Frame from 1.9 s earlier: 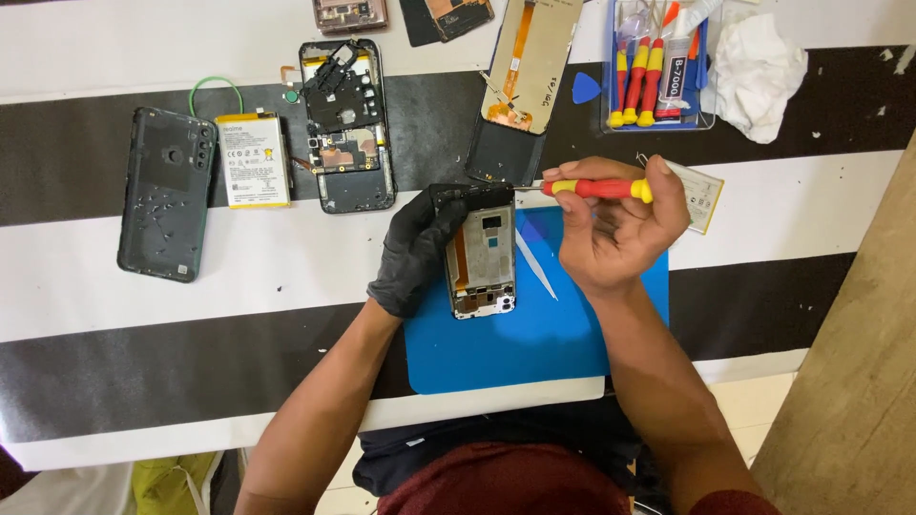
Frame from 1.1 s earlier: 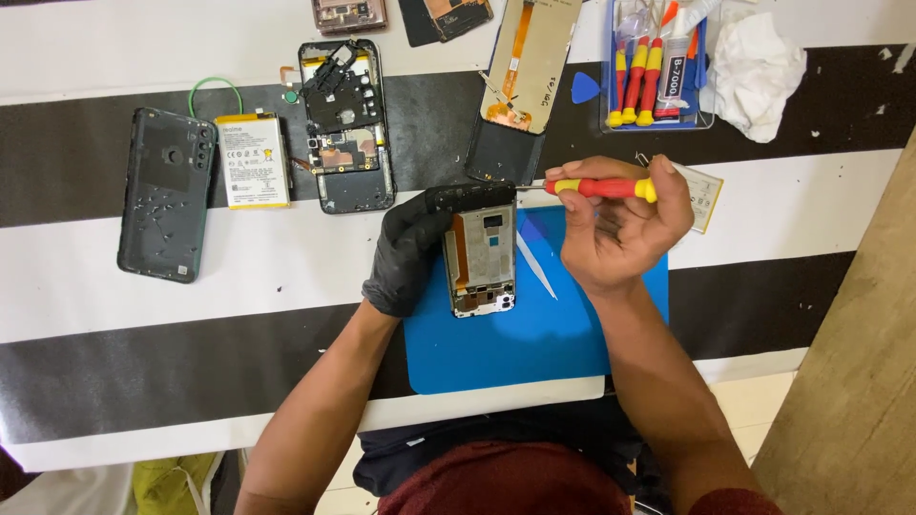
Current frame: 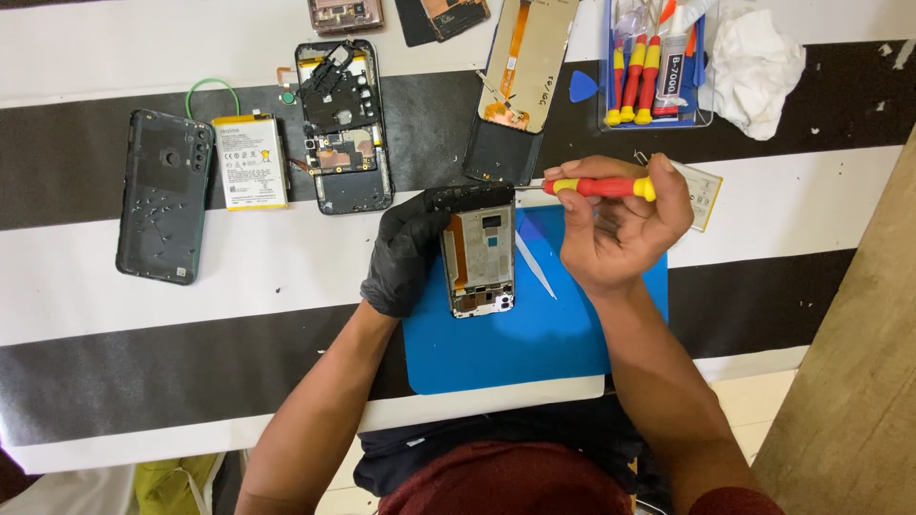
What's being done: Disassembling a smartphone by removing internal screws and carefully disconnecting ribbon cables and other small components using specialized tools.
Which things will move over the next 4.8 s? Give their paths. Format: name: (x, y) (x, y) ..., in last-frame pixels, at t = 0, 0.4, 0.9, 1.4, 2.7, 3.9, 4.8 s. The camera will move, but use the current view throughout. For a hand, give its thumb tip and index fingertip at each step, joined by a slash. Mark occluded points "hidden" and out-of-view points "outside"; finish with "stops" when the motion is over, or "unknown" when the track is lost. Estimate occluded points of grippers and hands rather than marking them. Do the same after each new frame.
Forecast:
opened smartphone chassis with orange ribbon cable: (478, 250) (478, 251) (479, 250) (479, 250) (480, 251) (429, 227) (439, 228)
red and yellow screwdriver: (590, 186) (590, 186) (593, 189) (588, 191) (570, 194) (580, 139) (615, 120)
left hand: (462, 211)/(473, 188) (466, 211)/(476, 187) (469, 211)/(477, 189) (473, 210)/(478, 188) (469, 221)/(476, 190) (404, 194)/(416, 166) (427, 198)/(433, 185)
right hand: (566, 194)/(656, 162) (567, 194)/(657, 161) (574, 194)/(668, 167) (564, 200)/(658, 172) (549, 201)/(643, 171) (558, 147)/(615, 95) (598, 110)/(666, 91)

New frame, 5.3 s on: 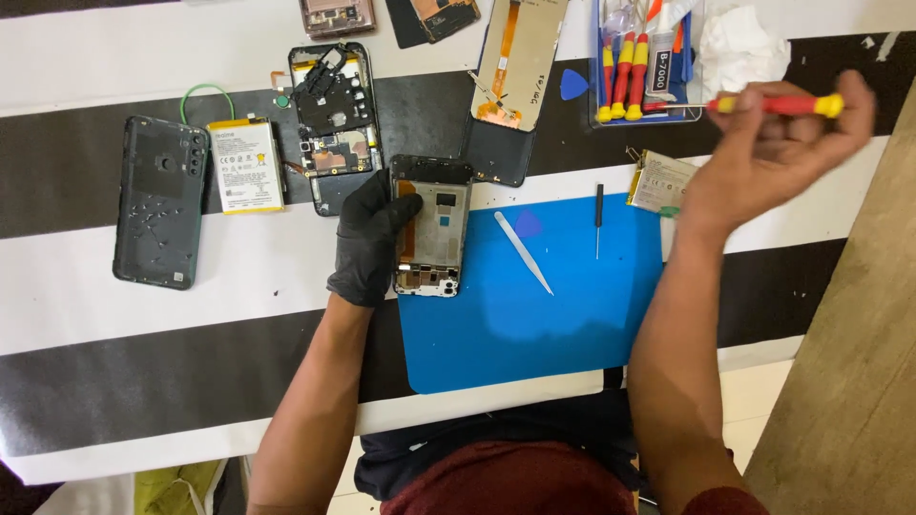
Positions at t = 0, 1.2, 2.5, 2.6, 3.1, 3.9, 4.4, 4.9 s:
opened smartphone chassis with orange ribbon cable: (429, 226) (382, 206) (479, 259) (482, 259) (479, 259) (418, 216) (433, 215) (436, 217)
red and yellow screwdriver: (756, 104) (611, 251) (605, 133) (609, 128) (607, 127) (582, 130) (544, 131) (539, 130)
left hand: (416, 195)/(422, 181) (369, 169)/(356, 164) (474, 228)/(482, 205) (478, 227)/(482, 206) (473, 219)/(482, 212) (375, 178)/(399, 186) (407, 181)/(420, 173) (409, 182)/(422, 172)
right hand: (755, 88)/(852, 86) (611, 242)/(653, 200) (586, 138)/(655, 88) (592, 131)/(660, 79) (588, 131)/(657, 74) (557, 139)/(627, 79) (524, 146)/(582, 88) (521, 146)/(577, 88)

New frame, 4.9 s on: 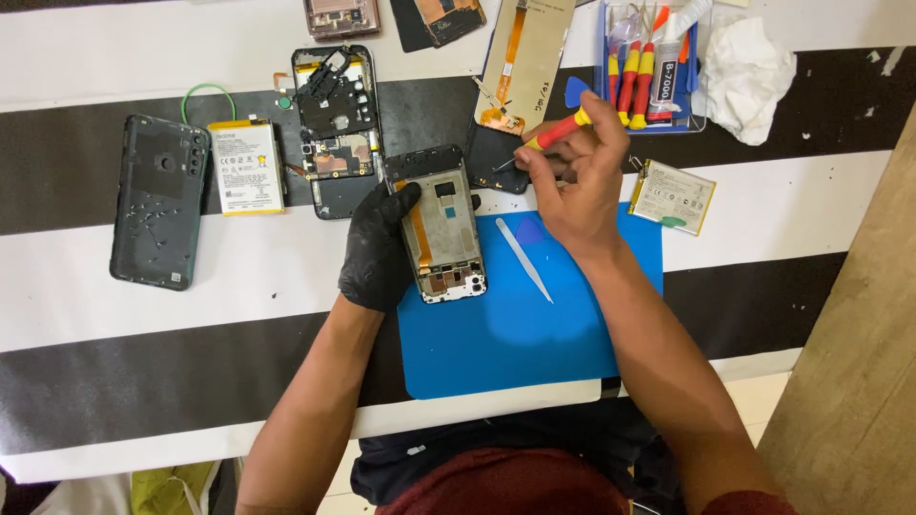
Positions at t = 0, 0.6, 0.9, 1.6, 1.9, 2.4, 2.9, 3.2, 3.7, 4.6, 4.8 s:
red and yellow screwdriver: (544, 140) (563, 142) (568, 142) (567, 147) (569, 146) (582, 165) (556, 225) stops
metal tweezers: (524, 259) (524, 259) (524, 259) (524, 259) (524, 259) (524, 259) (524, 259) (531, 250) (577, 272) (577, 314) (584, 322)
left hand: (412, 188)/(425, 178) (418, 191)/(431, 180) (420, 192)/(432, 177) (418, 192)/(431, 179) (420, 191)/(429, 179) (422, 190)/(434, 180) (433, 176)/(424, 165) (432, 177)/(423, 168) (433, 175)/(424, 168) (436, 173)/(426, 165) (417, 188)/(429, 175)
right hand: (525, 154)/(583, 99) (524, 155)/(580, 103) (526, 155)/(585, 104) (534, 151)/(593, 98) (533, 153)/(593, 99) (548, 177)/(592, 94) (531, 250)/(544, 248) (528, 259)/(539, 253) (559, 260)/(559, 255) (558, 325)/(572, 307) (587, 345)/(585, 321)

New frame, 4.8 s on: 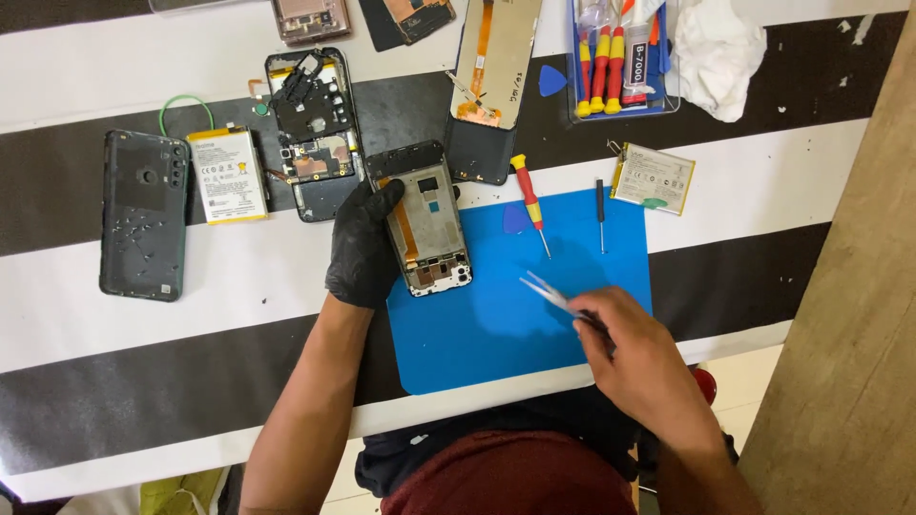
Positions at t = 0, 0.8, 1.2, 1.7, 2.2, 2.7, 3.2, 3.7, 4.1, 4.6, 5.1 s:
opened smartphone chassis with orange ribbon cable: (421, 217) (425, 221) (425, 221) (426, 222) (426, 222) (426, 221) (428, 223) (445, 246) stops
metal tweezers: (567, 306) (580, 239) (523, 146) (518, 155) (517, 156) (517, 155) (529, 153) (549, 159) (539, 162) (528, 166) (529, 182)
left hand: (396, 185)/(409, 171) (427, 173)/(417, 164) (437, 170)/(418, 162) (432, 168)/(417, 160) (432, 170)/(419, 164) (434, 167)/(417, 159) (435, 171)/(419, 163) (454, 209)/(438, 177) (457, 210)/(441, 173) (442, 196)/(448, 184) (452, 191)/(437, 176)
right hand: (575, 330)/(572, 306) (549, 256)/(566, 251) (502, 148)/(512, 143) (500, 148)/(514, 148) (500, 147)/(511, 147) (501, 147)/(511, 147) (511, 147)/(521, 148) (530, 155)/(541, 160) (520, 162)/(528, 166) (511, 165)/(520, 167) (507, 186)/(524, 180)

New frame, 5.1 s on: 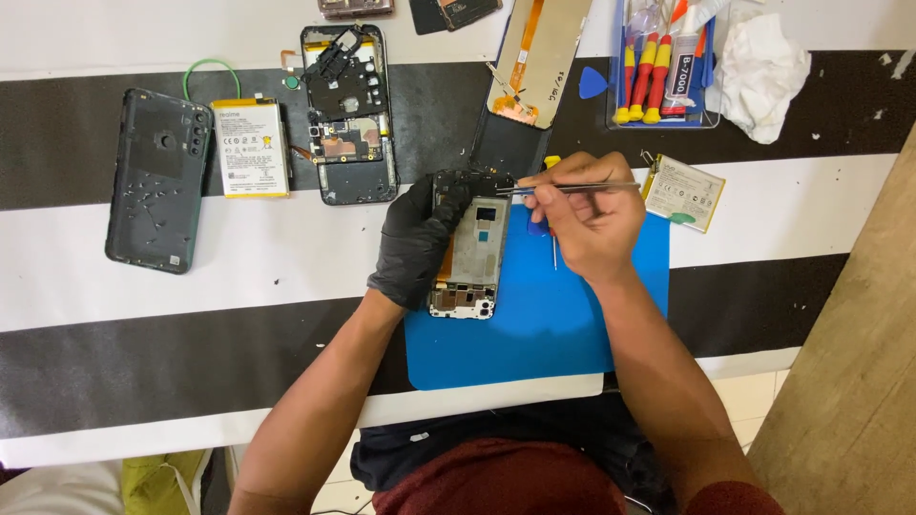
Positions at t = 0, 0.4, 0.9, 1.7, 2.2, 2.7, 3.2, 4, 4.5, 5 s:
opened smartphone chassis with orange ribbon cable: (468, 246) (468, 248) (466, 251) (468, 254) (469, 254) (469, 254) (470, 254) (471, 253) (488, 274) (487, 271)
left hand: (481, 188)/(464, 171) (486, 186)/(470, 175) (473, 179)/(466, 172) (470, 192)/(469, 173) (495, 187)/(473, 169) (497, 193)/(474, 173) (500, 198)/(476, 175) (502, 205)/(480, 180) (519, 219)/(496, 199) (519, 213)/(493, 204)
right hand: (542, 189)/(560, 184) (540, 191)/(556, 186) (546, 180)/(561, 177) (541, 190)/(561, 185) (540, 188)/(557, 183) (544, 188)/(562, 185) (537, 194)/(556, 191) (546, 189)/(563, 189) (546, 173)/(561, 175) (543, 170)/(554, 170)

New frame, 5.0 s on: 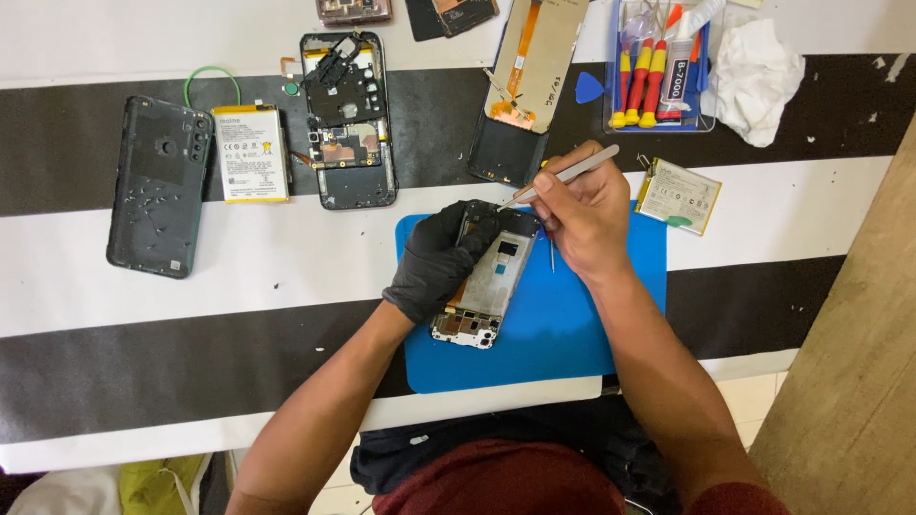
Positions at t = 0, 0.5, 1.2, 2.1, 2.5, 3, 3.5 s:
opened smartphone chassis with orange ribbon cable: (485, 275) (484, 275) (483, 275) (470, 254) (443, 228) stops
metal tweezers: (558, 177) (557, 177) (561, 182) (589, 188) (514, 256) (506, 258) (505, 259)
left hand: (516, 217)/(490, 207) (513, 218)/(491, 204) (510, 219)/(490, 199) (489, 192)/(466, 181) (421, 169)/(414, 165) (413, 172)/(408, 169) (408, 188)/(411, 173)
right hand: (540, 174)/(550, 174) (541, 176)/(549, 174) (543, 180)/(558, 175) (559, 191)/(579, 186) (485, 260)/(506, 257) (481, 260)/(501, 261) (474, 266)/(494, 256)

